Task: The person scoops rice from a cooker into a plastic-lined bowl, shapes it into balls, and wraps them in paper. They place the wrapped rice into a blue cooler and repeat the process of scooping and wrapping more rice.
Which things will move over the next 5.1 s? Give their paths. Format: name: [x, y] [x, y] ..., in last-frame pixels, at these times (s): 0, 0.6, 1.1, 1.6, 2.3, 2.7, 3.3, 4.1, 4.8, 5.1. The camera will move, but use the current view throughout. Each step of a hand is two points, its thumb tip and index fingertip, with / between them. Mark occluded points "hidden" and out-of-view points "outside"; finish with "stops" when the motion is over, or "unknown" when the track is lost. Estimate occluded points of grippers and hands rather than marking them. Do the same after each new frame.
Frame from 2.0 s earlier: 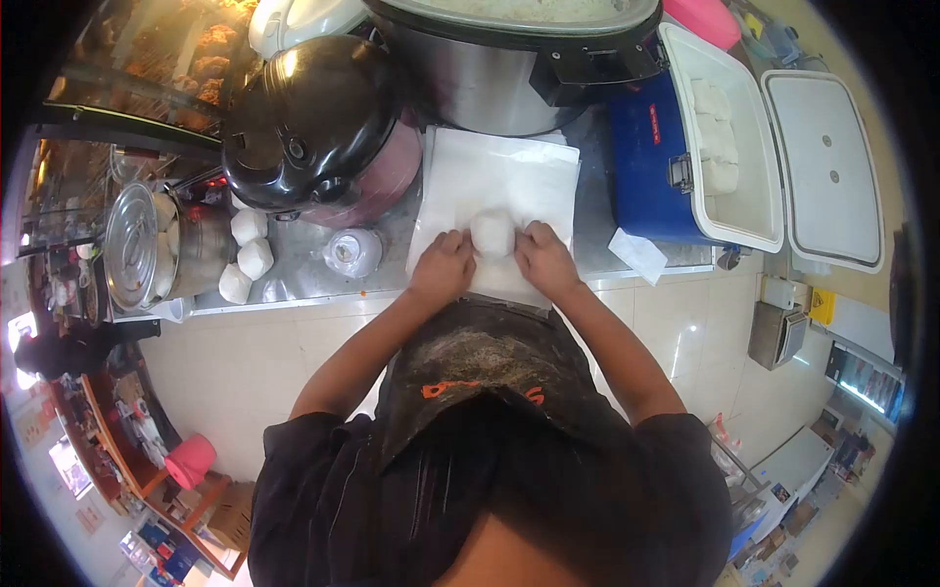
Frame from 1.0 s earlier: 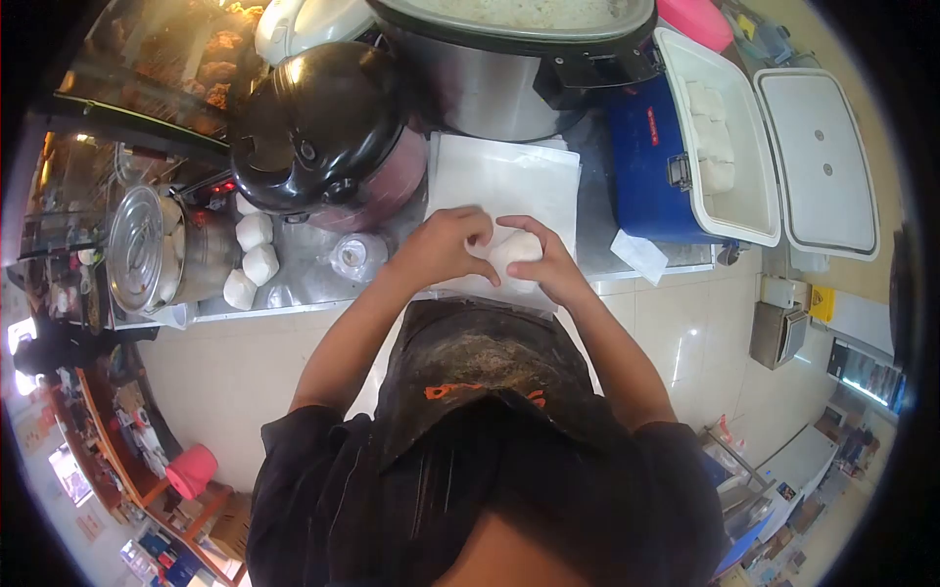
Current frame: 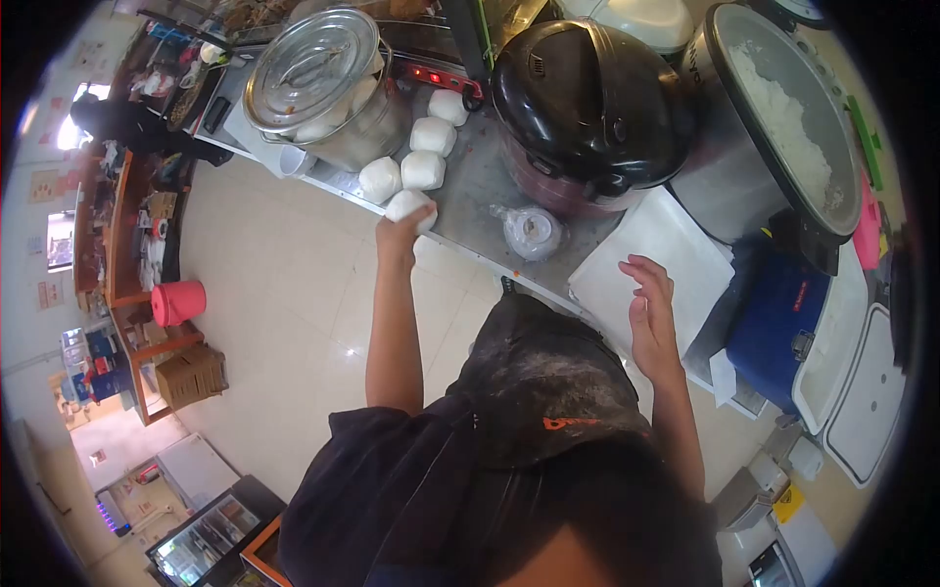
small plastic-lined bowl: [532, 232] [532, 232] [527, 237] [533, 246] [519, 258] [512, 262] [740, 40] [752, 35] [715, 45] [712, 46]
white rice paddle: hidden hidden hidden [735, 135] [784, 178] [759, 184] [840, 134] hidden [798, 156] [766, 170]
left hand: [431, 206]/[414, 201] [418, 195]/[389, 218] [528, 251]/[518, 216] [553, 264]/[544, 218] [559, 245]/[544, 205] [507, 216]/[528, 200] unknown
right hand: [632, 302]/[626, 268] [667, 320]/[668, 287] [871, 218]/[882, 200] [750, 158]/[766, 159] [803, 177]/[784, 173] [776, 182]/[775, 190] [859, 152]/[847, 145] unknown

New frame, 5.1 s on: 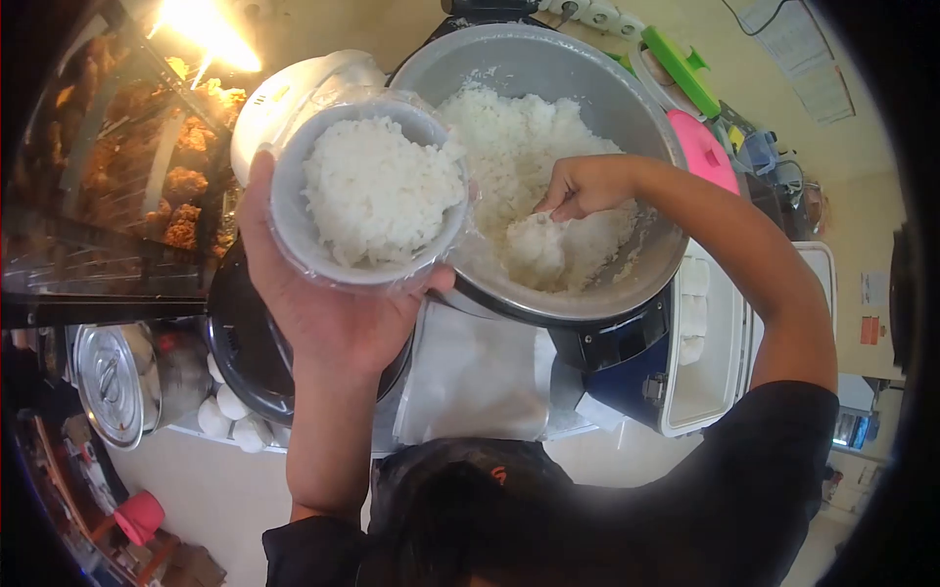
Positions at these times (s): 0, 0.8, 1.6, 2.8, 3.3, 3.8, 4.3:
small plastic-lined bowl: [370, 191] [508, 153] [516, 333] [271, 481] [319, 437] [343, 416] [360, 468]
white rice paddle: [538, 239] [499, 121] [501, 222] [549, 182] [498, 269] [583, 215] [380, 378]
left hand: [247, 178]/[372, 120] [442, 87]/[523, 81] [399, 337]/[499, 244] [206, 489]/[237, 421] [235, 429]/[288, 366] [230, 427]/[307, 362] [292, 461]/[341, 430]
right hand: [561, 220]/[542, 219] [615, 255]/[535, 145] [619, 460]/[618, 338] [596, 172]/[567, 168] [522, 235]/[508, 240] [645, 214]/[604, 203] [448, 507]/[376, 480]

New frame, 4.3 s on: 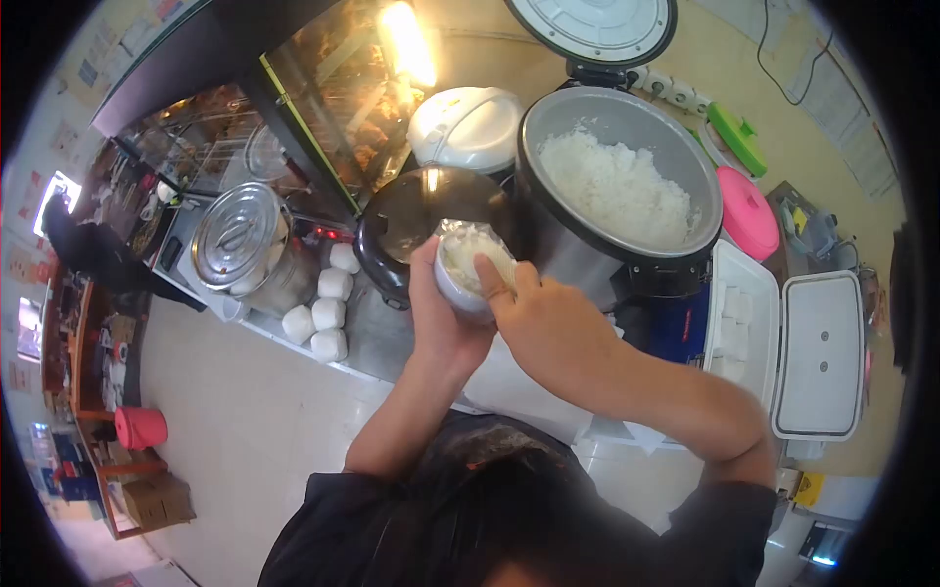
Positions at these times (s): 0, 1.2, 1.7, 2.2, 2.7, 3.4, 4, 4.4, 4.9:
small plastic-lined bowl: [472, 270] [403, 302] [452, 312] [454, 313] [493, 355] [561, 371] [565, 381] stops
white rice paddle: [489, 266] [495, 253] [484, 288] [471, 295] [608, 135] [619, 205] stops
left hand: [430, 245]/[475, 231] [371, 293]/[405, 270] [416, 297]/[454, 278] [412, 290]/[458, 275] [486, 356]/[503, 324] [556, 389]/[569, 353] [557, 398]/[576, 365] stops
right hand: [523, 319]/[487, 261] [475, 315]/[464, 246] [465, 329]/[456, 306] [485, 342]/[478, 323] [628, 165]/[636, 153] [549, 439]/[555, 429] [552, 436]/[558, 434] [547, 441]/[561, 431] [548, 435]/[562, 426]

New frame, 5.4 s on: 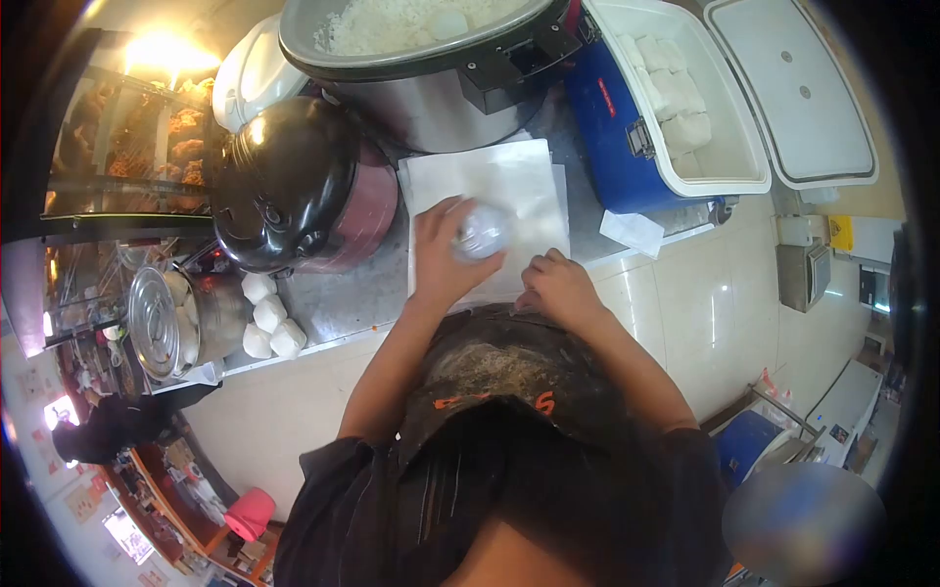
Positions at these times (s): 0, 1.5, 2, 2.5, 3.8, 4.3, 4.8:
small plastic-lined bowl: [479, 232] [353, 305] stops
white paper rice wrapper: [486, 220] [496, 264] [490, 239] [483, 231] [495, 250] stops
left hand: [496, 253]/[477, 206] [430, 270]/[432, 275] [489, 287]/[497, 271] [489, 286]/[508, 262] [475, 278]/[471, 254] [472, 246]/[466, 218] [476, 263]/[474, 253]
right hand: [530, 297]/[535, 287] [558, 247]/[556, 244] [518, 201]/[515, 180] [508, 195]/[505, 183] [537, 267]/[524, 242] [523, 224]/[521, 201] [527, 255]/[525, 240]

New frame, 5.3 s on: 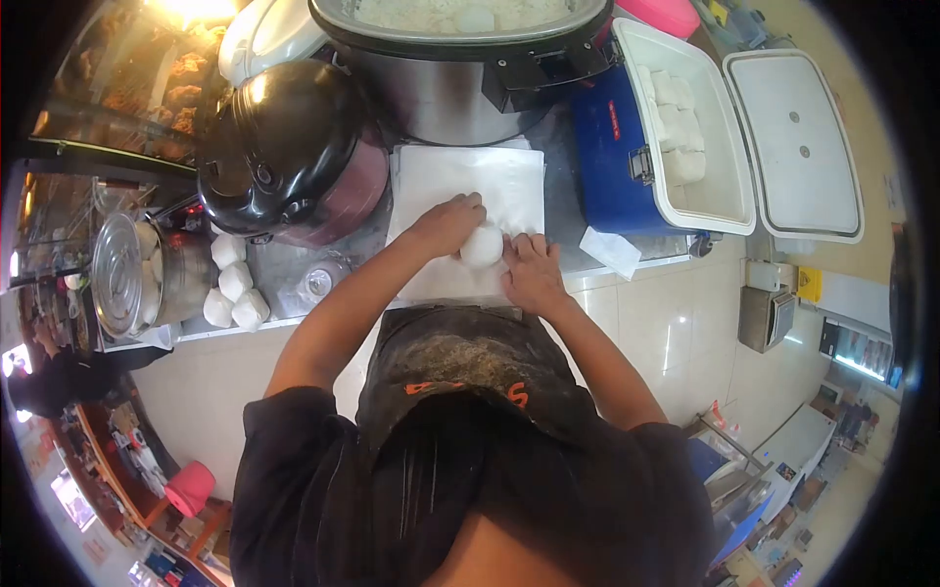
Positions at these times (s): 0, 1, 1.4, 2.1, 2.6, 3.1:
white rice paddle: [473, 19] [473, 19] [473, 19] [473, 19] [485, 26] outside
white paper rice wrapper: [480, 245] [477, 258] [278, 291] [266, 277] [266, 277] hidden
left hand: [458, 243]/[477, 220] [486, 286]/[469, 240] [283, 290]/[269, 285] [340, 306]/[313, 268] [347, 289]/[319, 252] [339, 278]/[321, 258]
right hand: [510, 273]/[509, 241] [472, 284]/[482, 217] [472, 297]/[476, 235] outside [489, 39]/[490, 33] outside

